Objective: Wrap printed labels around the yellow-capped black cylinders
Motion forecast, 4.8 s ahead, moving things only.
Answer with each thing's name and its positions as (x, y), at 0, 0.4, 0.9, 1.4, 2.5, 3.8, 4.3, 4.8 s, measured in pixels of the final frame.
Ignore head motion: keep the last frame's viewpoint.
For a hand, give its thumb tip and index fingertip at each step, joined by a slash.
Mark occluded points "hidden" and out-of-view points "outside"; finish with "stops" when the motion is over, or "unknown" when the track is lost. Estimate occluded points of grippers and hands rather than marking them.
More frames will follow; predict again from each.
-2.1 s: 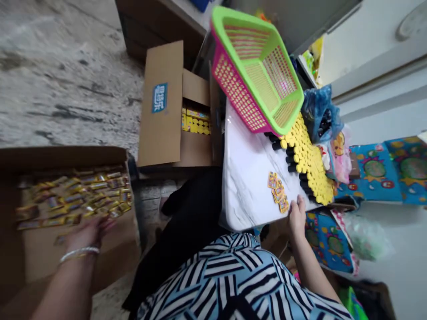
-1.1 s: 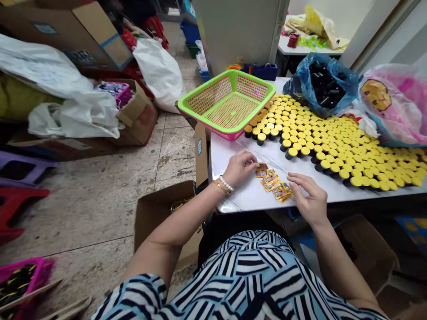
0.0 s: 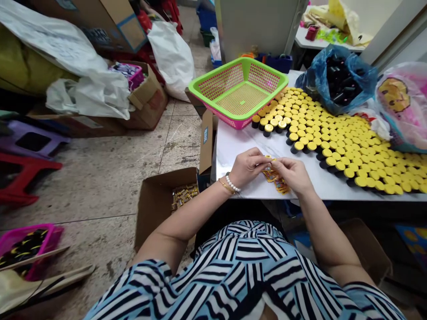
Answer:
yellow printed label sleeve: (270, 160) (267, 162) (264, 170) (264, 167) (248, 162) (257, 151) (257, 149) (256, 153)
left hand: (270, 162)/(272, 158) (261, 161)/(259, 163) (261, 168)/(260, 169) (257, 168)/(255, 167) (251, 160)/(252, 164) (254, 148)/(258, 149) stops
right hand: (274, 161)/(271, 166) (276, 162)/(273, 174) (268, 171)/(265, 179) (269, 170)/(268, 180) (295, 155)/(295, 157) (273, 155)/(277, 146) (272, 157)/(275, 147) (272, 159)/(274, 150)

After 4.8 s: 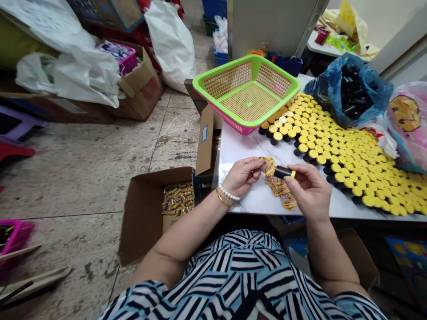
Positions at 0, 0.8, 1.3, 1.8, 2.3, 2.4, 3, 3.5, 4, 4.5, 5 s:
yellow printed label sleeve: (268, 167) (272, 167) (288, 146) (275, 151) (278, 152) (277, 153) (279, 151) (277, 99) (244, 93) stops
yellow-capped black cylinder: (284, 172) (281, 169) (293, 148) (277, 152) (279, 153) (278, 154) (280, 151) (277, 99) (244, 93) stops
yellow printed label sleeve: hidden hidden hidden hidden hidden hidden hidden hidden (273, 174) (274, 173) (286, 170)
left hand: (267, 162)/(266, 163) (270, 163)/(271, 165) (301, 156)/(296, 144) (290, 150)/(288, 143) (291, 148)/(284, 149) (292, 146)/(283, 153) (282, 136)/(276, 154) (273, 127)/(274, 140) (276, 165)/(275, 160) (281, 168)/(280, 168) (284, 168)/(284, 169)
right hand: (287, 177)/(290, 167) (286, 174)/(290, 166) (298, 163)/(309, 148) (292, 159)/(298, 147) (290, 158)/(293, 143) (290, 157)/(292, 145) (279, 156)/(284, 149) (275, 102)/(278, 96) (275, 140)/(278, 137) (285, 139)/(284, 136) (295, 144)/(292, 149)

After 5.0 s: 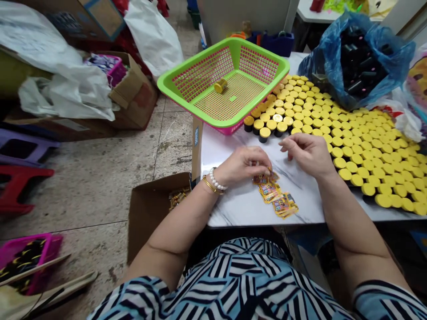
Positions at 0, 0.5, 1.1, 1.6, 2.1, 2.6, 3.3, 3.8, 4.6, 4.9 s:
yellow printed label sleeve: (272, 176) (263, 158) (265, 151) (266, 145) (257, 144) (253, 139) (252, 137) (254, 140) (262, 138) (253, 145)
yellow-capped black cylinder: hidden hidden hidden hidden hidden (264, 141) (269, 137) (270, 140) (275, 139) (267, 147)
left hand: (270, 174)/(270, 174) (263, 151)/(257, 150) (260, 148)/(259, 151) (262, 146)/(259, 147) (258, 142)/(255, 146) (255, 141)/(251, 142) (250, 140)/(247, 138) (252, 139)/(249, 138) (254, 138)/(253, 134) (260, 146)/(263, 137)
right hand: (280, 143)/(280, 149) (264, 159)/(276, 168) (265, 153)/(267, 158) (270, 144)/(271, 157) (266, 143)/(267, 143) (260, 141)/(264, 134) (272, 134)/(273, 132) (269, 140)/(277, 137) (273, 147)/(282, 136) (270, 158)/(274, 140)

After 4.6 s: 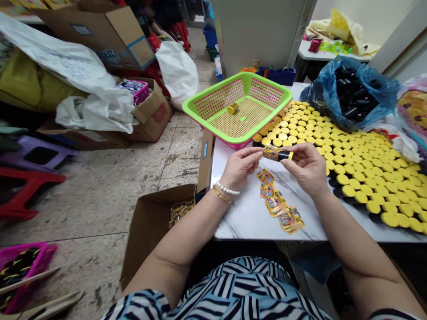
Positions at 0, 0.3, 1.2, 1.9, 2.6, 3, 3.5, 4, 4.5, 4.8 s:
yellow printed label sleeve: (271, 153) (265, 159) (266, 155) (266, 160) (265, 160) (266, 160) (267, 165) stops
yellow-capped black cylinder: (282, 155) (277, 161) (280, 155) (272, 161) (267, 161) (268, 160) (268, 165) stops
left hand: (264, 152)/(262, 150) (270, 160)/(271, 152) (263, 151)/(261, 157) (272, 160)/(269, 151) (275, 165)/(272, 155) (277, 169)/(274, 157) (270, 153)/(265, 163) (268, 150)/(267, 168) (268, 150)/(262, 174) (269, 151)/(260, 172)
right hand: (281, 161)/(289, 152) (279, 170)/(282, 155) (281, 164)/(282, 151) (273, 169)/(278, 155) (272, 168)/(274, 161) (275, 165)/(275, 164) (273, 169)/(271, 157) (271, 171)/(271, 161) (273, 167)/(275, 164) (267, 170)/(270, 160)

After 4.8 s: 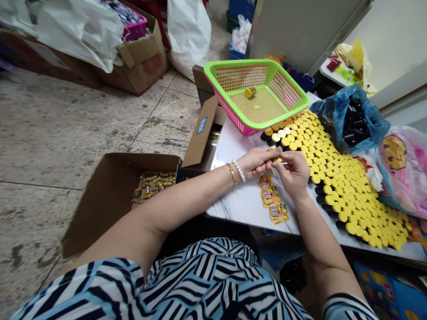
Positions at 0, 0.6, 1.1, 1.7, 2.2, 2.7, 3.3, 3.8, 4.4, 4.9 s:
yellow printed label sleeve: (276, 159) (274, 157) (278, 158) (278, 136) (279, 118) (281, 100) (255, 97) stops
yellow-capped black cylinder: (276, 160) (275, 158) (278, 159) (277, 136) (279, 118) (281, 100) (254, 97) stops
yellow printed label sleeve: hidden hidden hidden hidden hidden hidden (267, 175) (270, 172) (278, 174) (276, 161)
yellow-capped black cylinder: hidden hidden hidden hidden hidden hidden (279, 159) (286, 164) (289, 162) hidden
left hand: (283, 147)/(270, 164) (281, 143)/(270, 160) (283, 147)/(274, 161) (273, 135)/(274, 150) (253, 123)/(250, 132) (235, 110)/(249, 132) (267, 171)/(266, 169) (269, 166)/(268, 166) (286, 166)/(286, 148) (276, 155)/(276, 149)
right hand: (275, 164)/(281, 156) (277, 162)/(280, 157) (281, 162)/(284, 160) (279, 136)/(281, 135) (256, 138)/(262, 134) (285, 107)/(292, 99) (278, 160)/(282, 152) (284, 163)/(287, 151) (284, 166)/(282, 177) (279, 167)/(276, 168)

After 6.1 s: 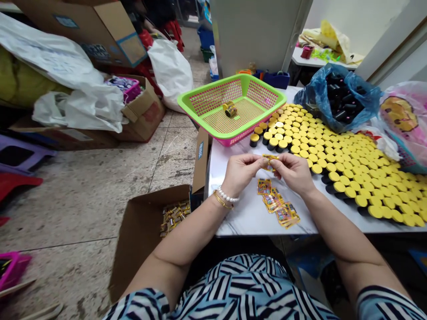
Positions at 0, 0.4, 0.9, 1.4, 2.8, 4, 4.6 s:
yellow printed label sleeve: (270, 161) (265, 161) (263, 154) (264, 155) (261, 157) (268, 163) (265, 156)
yellow-capped black cylinder: hidden (278, 163) (283, 149) (277, 155) (265, 157) (270, 165) (267, 157)
left hand: (270, 159)/(267, 163) (265, 159)/(264, 159) (258, 153)/(259, 152) (260, 152)/(259, 153) (270, 158)/(265, 149) (267, 155)/(267, 157) (266, 156)/(261, 149)
right hand: (270, 161)/(272, 167) (276, 161)/(277, 155) (288, 152)/(286, 142) (277, 159)/(281, 150) (268, 166)/(273, 156) (270, 169)/(271, 156) (269, 164)/(272, 154)

